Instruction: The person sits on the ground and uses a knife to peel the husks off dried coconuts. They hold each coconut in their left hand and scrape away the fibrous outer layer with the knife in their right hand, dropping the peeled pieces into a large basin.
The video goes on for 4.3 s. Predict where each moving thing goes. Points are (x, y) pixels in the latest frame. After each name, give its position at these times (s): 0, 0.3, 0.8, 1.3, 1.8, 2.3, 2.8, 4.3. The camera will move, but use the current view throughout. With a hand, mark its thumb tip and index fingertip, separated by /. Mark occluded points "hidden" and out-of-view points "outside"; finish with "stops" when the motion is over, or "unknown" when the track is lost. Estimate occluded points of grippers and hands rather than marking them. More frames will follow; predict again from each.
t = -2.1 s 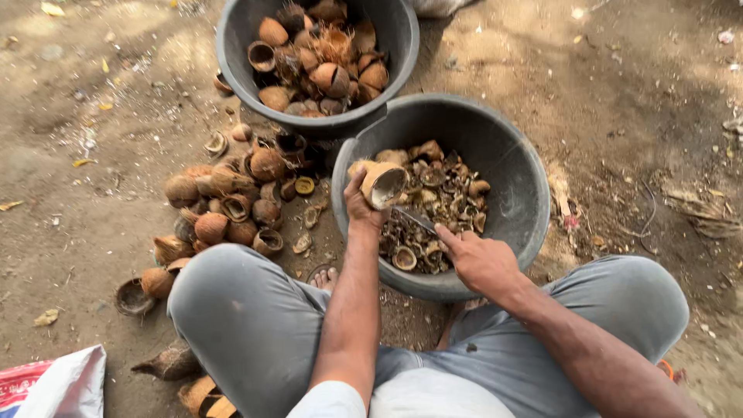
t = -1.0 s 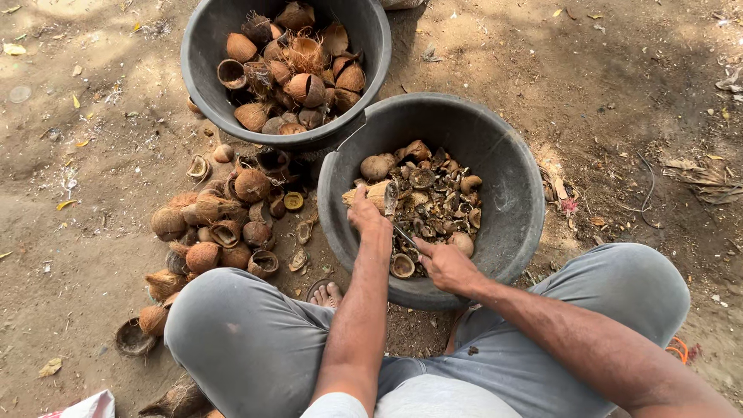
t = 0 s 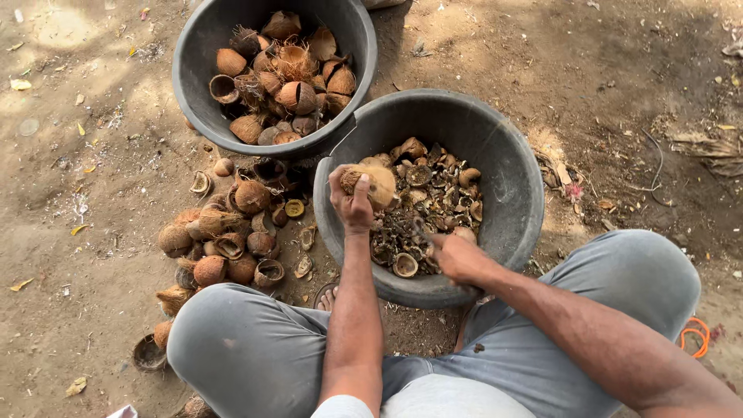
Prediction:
knife: (425, 237) (423, 207) (410, 231) (418, 236) (412, 238) (405, 236) (403, 218) (404, 226)
tan husked coconut half: (371, 185) (358, 183) (376, 195) (379, 197) (383, 199) (366, 195) (370, 196) (361, 203)
left hand: (359, 176)/(350, 167) (326, 183)/(345, 167) (352, 179)/(369, 169) (352, 183)/(372, 170) (354, 189)/(369, 177) (341, 193)/(343, 187) (341, 188)/(361, 174) (334, 194)/(355, 178)
right hand: (435, 250)/(426, 236) (435, 231)/(429, 208) (419, 246)/(411, 228) (421, 246)/(413, 228) (416, 247)/(405, 231) (408, 249)/(400, 244) (434, 249)/(412, 218) (424, 240)/(413, 221)

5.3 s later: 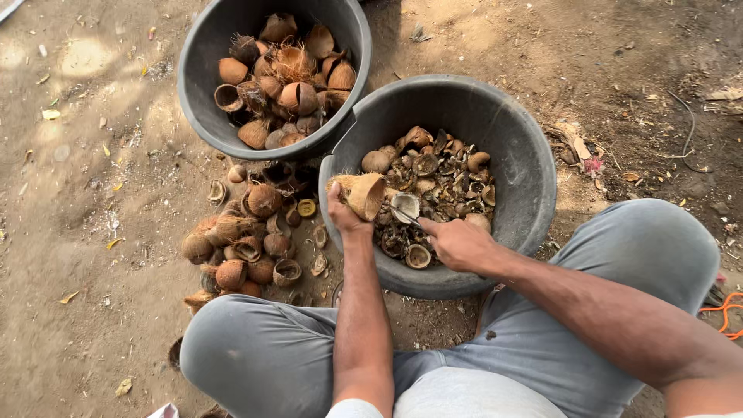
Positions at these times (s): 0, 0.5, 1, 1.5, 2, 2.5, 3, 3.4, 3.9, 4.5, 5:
knife: (412, 219) (422, 201) (429, 211) (430, 183) (414, 188) (413, 198) (406, 201) (402, 203) (399, 213) (411, 224) (410, 226)
tan husked coconut half: (361, 195) (370, 190) (360, 186) (271, 61) hidden hidden hidden hidden hidden hidden hidden
yellow coconut kernel piece: (306, 208) (306, 208) (306, 208) (306, 208) (306, 208) (295, 185) (414, 147) stops
reddish coconut piece: hidden hidden hidden hidden hidden hidden hidden hidden hidden (320, 164) (402, 161)
left hand: (335, 180)/(346, 174) (344, 177)/(349, 173) (338, 175)/(336, 172) (251, 133)/(261, 137) (319, 217)/(315, 206) (302, 183)/(297, 186) (322, 222)/(321, 221) (298, 188)/(295, 183) (312, 204)/(311, 205) (312, 168)/(317, 167) (351, 166)/(341, 166)
right hand: (430, 234)/(420, 220) (447, 213)/(431, 195) (448, 224)/(436, 210) (453, 205)/(448, 185) (434, 203)/(430, 183) (437, 213)/(428, 194) (432, 214)/(422, 195) (430, 217)/(421, 198) (431, 225)/(417, 207) (438, 234)/(427, 217) (437, 237)/(425, 220)

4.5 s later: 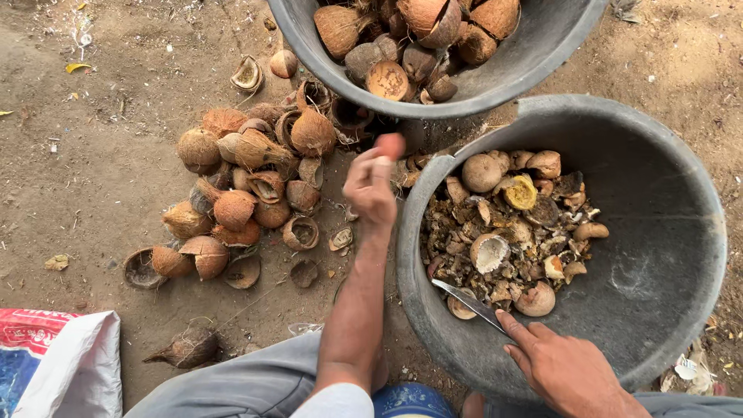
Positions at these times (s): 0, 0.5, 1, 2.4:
knife: (476, 307) (472, 305) (466, 316) (491, 328)
reddish coconut piece: (390, 146) (494, 201) stops
round grey-brown coconut shell: hidden hidden (355, 175) outside
left hand: (384, 160)/(391, 160) (419, 153)/(403, 143) (351, 174)/(356, 160) (322, 168)/(312, 163)
right hand: (509, 351)/(498, 308) (504, 348)/(493, 307) (503, 363)/(490, 319) (527, 385)/(522, 331)

